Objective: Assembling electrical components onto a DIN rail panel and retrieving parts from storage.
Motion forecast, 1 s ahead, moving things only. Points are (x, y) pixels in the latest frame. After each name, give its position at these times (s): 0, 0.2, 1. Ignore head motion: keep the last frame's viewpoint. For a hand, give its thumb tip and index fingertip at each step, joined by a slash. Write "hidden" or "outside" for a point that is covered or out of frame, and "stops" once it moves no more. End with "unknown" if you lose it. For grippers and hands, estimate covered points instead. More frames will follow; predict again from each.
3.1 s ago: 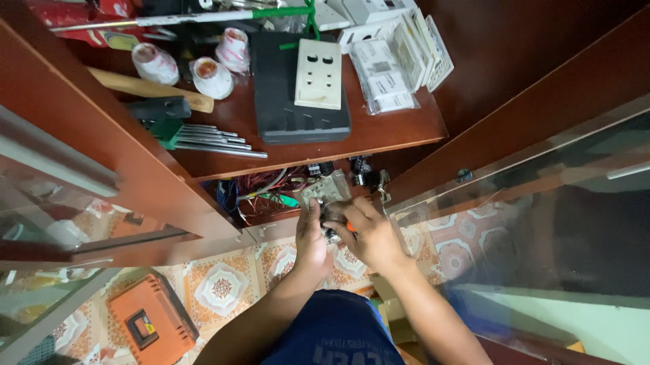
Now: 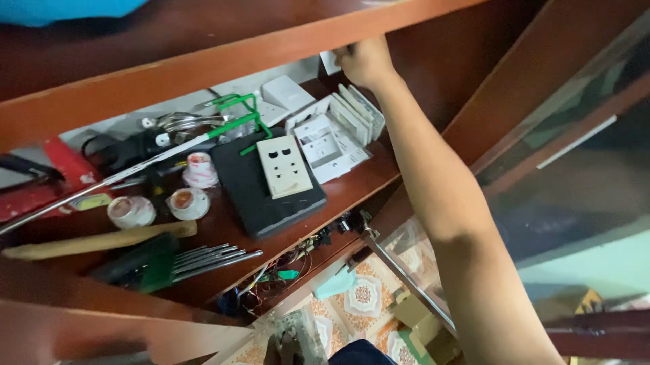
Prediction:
switch faceplate in clear plastic bag: hidden (309, 340) outside
white plastic mounting box: (332, 61) (394, 95) outside
orange-handled screwdriver: hidden (426, 132) outside
right hand: (353, 58)/(354, 56) (400, 118)/(409, 131) outside

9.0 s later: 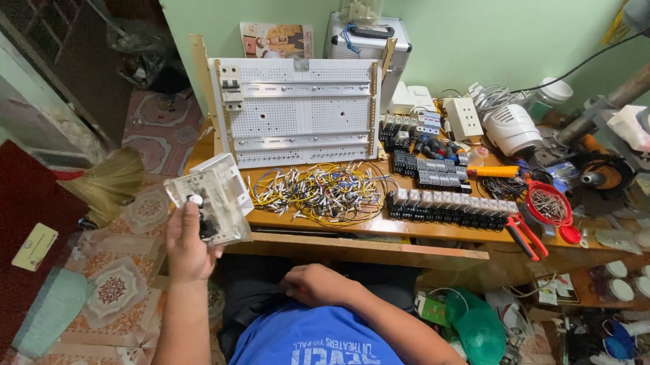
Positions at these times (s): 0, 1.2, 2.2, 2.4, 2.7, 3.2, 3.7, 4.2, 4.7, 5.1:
switch faceplate in clear plastic bag: (208, 206) (236, 170) (248, 176) (226, 186) (201, 195) (236, 209) (220, 203) (171, 201) (179, 197) (283, 224)
white plastic mounting box: (232, 182) (252, 166) hidden hidden hidden (253, 181) (250, 193) (221, 197) stops
orange-handled screwdriver: hidden hidden (291, 163) (292, 169) (294, 177) (298, 193) (289, 205) (257, 204) (268, 208) (330, 230)
small black dimmer switch with white knob: (200, 215) (242, 177) (275, 161) (311, 156) (318, 165) (324, 167) stops
left hand: (190, 205)/(207, 203) (238, 168)/(241, 165) (248, 176)/(243, 168) (229, 189)/(223, 179) (205, 196)/(195, 189) (235, 210)/(229, 198) (218, 205)/(217, 194) (176, 207)/(168, 203) (190, 203)/(176, 203) (294, 233)/(282, 223)
right hand: (289, 292)/(284, 287) (262, 207)/(237, 162) (273, 169)/(264, 155) (306, 164)/(300, 152) (314, 177)/(311, 164) (271, 202)/(271, 162) (262, 207)/(260, 182) (239, 206)/(239, 186) (247, 209)/(244, 187) (302, 227)/(303, 196)

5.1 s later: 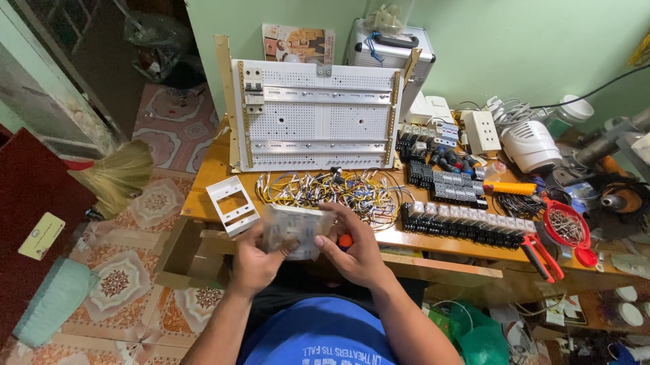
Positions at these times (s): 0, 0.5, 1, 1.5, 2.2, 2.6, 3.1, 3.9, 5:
switch faceplate in clear plastic bag: (297, 232) (349, 249) (402, 246) (399, 249) (400, 253) stops
white plastic mounting box: (233, 205) (233, 205) (236, 202) (320, 134) (352, 86) (365, 92) (383, 96) stops
orange-handled screwdriver: (345, 241) (377, 258) (427, 256) (424, 256) (428, 255) stops
left hand: (306, 242)/(295, 230) (331, 248)/(322, 223) (246, 231)/(230, 179) (316, 172)/(328, 108) (342, 119)/(359, 61) (354, 124)/(376, 65) (372, 127)/(392, 68) (373, 126)/(390, 63) (372, 127)/(389, 63)
right hand: (317, 237)/(320, 205) (359, 241)/(359, 241) (413, 243)/(408, 234) (410, 246)/(404, 236) (412, 250)/(404, 242) stops

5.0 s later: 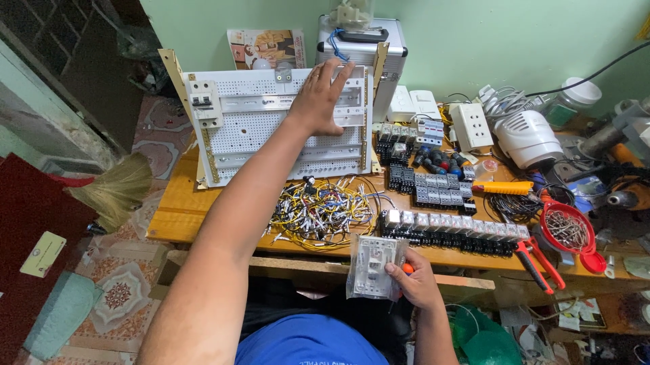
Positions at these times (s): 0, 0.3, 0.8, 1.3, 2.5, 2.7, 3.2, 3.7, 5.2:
white plastic mounting box: (347, 96) (347, 97) (346, 97) (347, 97) (304, 96) (305, 98) (306, 98) (307, 97) (330, 93)
left hand: (342, 132)/(351, 63) (342, 132)/(350, 63) (342, 132)/(351, 63) (341, 131)/(351, 63) (303, 131)/(304, 61) (303, 131)/(306, 63) (304, 132)/(307, 63) (304, 132)/(307, 62) (336, 125)/(327, 58)

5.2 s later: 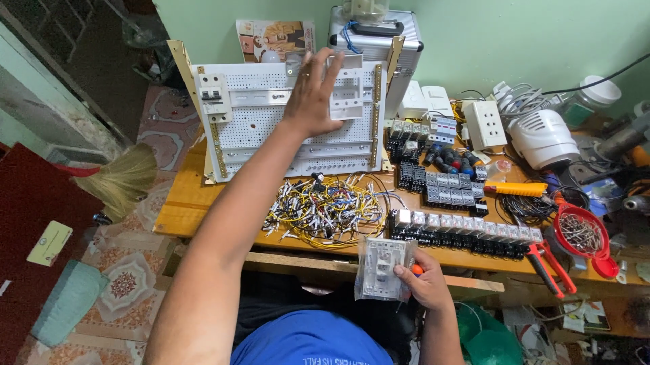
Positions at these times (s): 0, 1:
left hand: (348, 120)/(343, 50) (331, 114)/(335, 46)

